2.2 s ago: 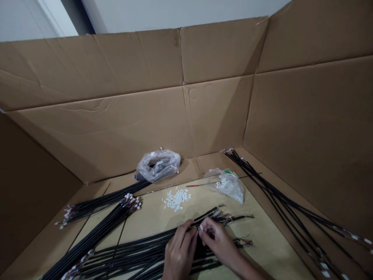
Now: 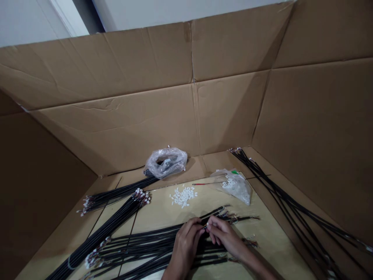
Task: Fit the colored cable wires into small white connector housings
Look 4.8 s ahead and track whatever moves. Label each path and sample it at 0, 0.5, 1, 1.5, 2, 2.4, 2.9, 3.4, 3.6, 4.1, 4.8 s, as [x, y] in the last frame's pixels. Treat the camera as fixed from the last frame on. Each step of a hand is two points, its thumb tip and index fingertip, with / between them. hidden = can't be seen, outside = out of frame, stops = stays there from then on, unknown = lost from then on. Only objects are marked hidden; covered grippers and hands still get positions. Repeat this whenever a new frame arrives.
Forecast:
black cable with colored wires: [163, 257] [162, 256] [159, 258] [158, 261] [159, 258] [156, 258] [152, 261] [154, 261] [155, 261] [155, 266] [154, 267]
left hand: [205, 236]/[205, 227] [204, 232]/[204, 226] [205, 238]/[206, 231] [208, 242]/[208, 239] [205, 241]/[205, 238] [204, 240]/[204, 236] [204, 242]/[206, 233] [204, 239]/[205, 231] [205, 241]/[206, 232] stops
right hand: [202, 224]/[204, 233] [201, 226]/[202, 233] [200, 233]/[202, 241] [200, 243]/[202, 245] [198, 237]/[198, 238] [194, 231]/[193, 229] [192, 229]/[191, 224] [192, 226]/[191, 221] [191, 229]/[190, 222] [197, 224]/[186, 220] [202, 222]/[186, 210]

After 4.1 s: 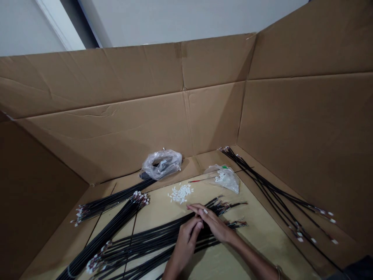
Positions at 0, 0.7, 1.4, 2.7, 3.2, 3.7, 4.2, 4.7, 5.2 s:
black cable with colored wires: [162, 252] [161, 252] [163, 253] [165, 252] [165, 249] [177, 227] [195, 212] [213, 206] [231, 189]
small white connector housing: hidden hidden hidden hidden hidden hidden [256, 176] [262, 161] [281, 126]
left hand: [206, 227]/[206, 222] [205, 226]/[206, 219] [202, 225]/[202, 218] [202, 232]/[202, 224] [196, 223]/[194, 214] [192, 219]/[190, 213] [200, 217]/[198, 210] [219, 215]/[217, 208] [232, 204]/[228, 199]
right hand: [196, 210]/[186, 211] [201, 207]/[186, 202] [199, 209]/[196, 206] [202, 212]/[199, 212] [194, 213]/[192, 211] [217, 188]/[213, 186] [197, 201]/[192, 205] [240, 171]/[232, 172] [235, 175]/[226, 178]

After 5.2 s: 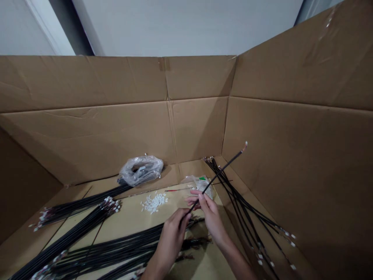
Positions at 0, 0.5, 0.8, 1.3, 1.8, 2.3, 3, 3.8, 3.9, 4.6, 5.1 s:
black cable with colored wires: [195, 203] [233, 198] [236, 198] hidden hidden hidden hidden hidden hidden hidden hidden
left hand: [193, 219]/[192, 213] [172, 236]/[173, 226] [162, 234]/[164, 223] unknown
right hand: [199, 189]/[192, 192] [210, 172]/[211, 170] [211, 170]/[213, 166] outside/[111, 271] outside/[124, 276] [180, 207]/[181, 202] [195, 200]/[194, 198] [194, 201]/[194, 198] [194, 201]/[194, 198] [193, 203]/[193, 199] [192, 205]/[192, 200]

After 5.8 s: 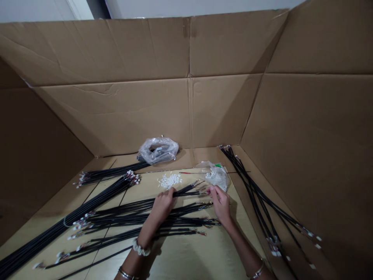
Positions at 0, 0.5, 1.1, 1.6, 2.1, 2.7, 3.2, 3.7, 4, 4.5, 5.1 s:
left hand: [179, 201]/[178, 194] [181, 207]/[181, 200] [179, 201]/[178, 193] [181, 207]/[181, 199] [180, 204]/[180, 195] [182, 207]/[182, 198] [182, 208]/[184, 199] [183, 210]/[184, 200] [183, 208]/[185, 199] [184, 210]/[185, 200] [184, 214]/[186, 203]
right hand: [206, 189]/[206, 184] [206, 188]/[206, 184] [206, 188]/[206, 184] [207, 188]/[207, 184] [208, 189]/[208, 184] [208, 189]/[208, 184] [208, 189]/[208, 183] [206, 190]/[206, 184] [193, 202]/[192, 197] [190, 209]/[189, 204] [193, 200]/[193, 193]

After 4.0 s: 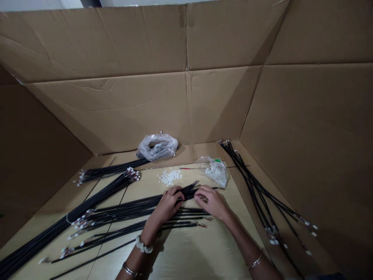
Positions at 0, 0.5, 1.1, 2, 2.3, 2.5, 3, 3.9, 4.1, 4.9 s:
left hand: [184, 202]/[185, 194] [185, 204]/[186, 195] [185, 208]/[187, 197] [185, 207]/[187, 196] [185, 203]/[187, 194] [185, 205]/[187, 196] [186, 206]/[188, 196] [186, 208]/[188, 198] stops
right hand: [193, 196]/[192, 191] [191, 203]/[190, 198] [194, 194]/[193, 187] [194, 202]/[191, 195] [196, 197]/[193, 189] [196, 207]/[194, 198] [198, 201]/[196, 195] [197, 210]/[196, 206] [197, 208]/[196, 204] [193, 210]/[192, 206]

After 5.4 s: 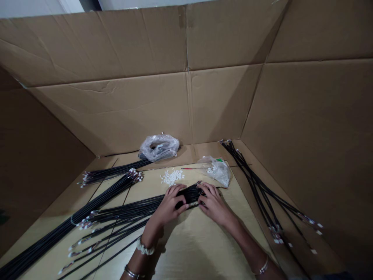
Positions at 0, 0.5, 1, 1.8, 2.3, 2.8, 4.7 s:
black cable with colored wires: hidden hidden [130, 243] [127, 247] [126, 248] [135, 241] [132, 168]
right hand: [197, 203]/[194, 196] [194, 207]/[192, 203] [192, 200]/[191, 197] [195, 192]/[193, 189] [192, 193]/[190, 188] [192, 187]/[190, 183] [151, 155]/[151, 159]

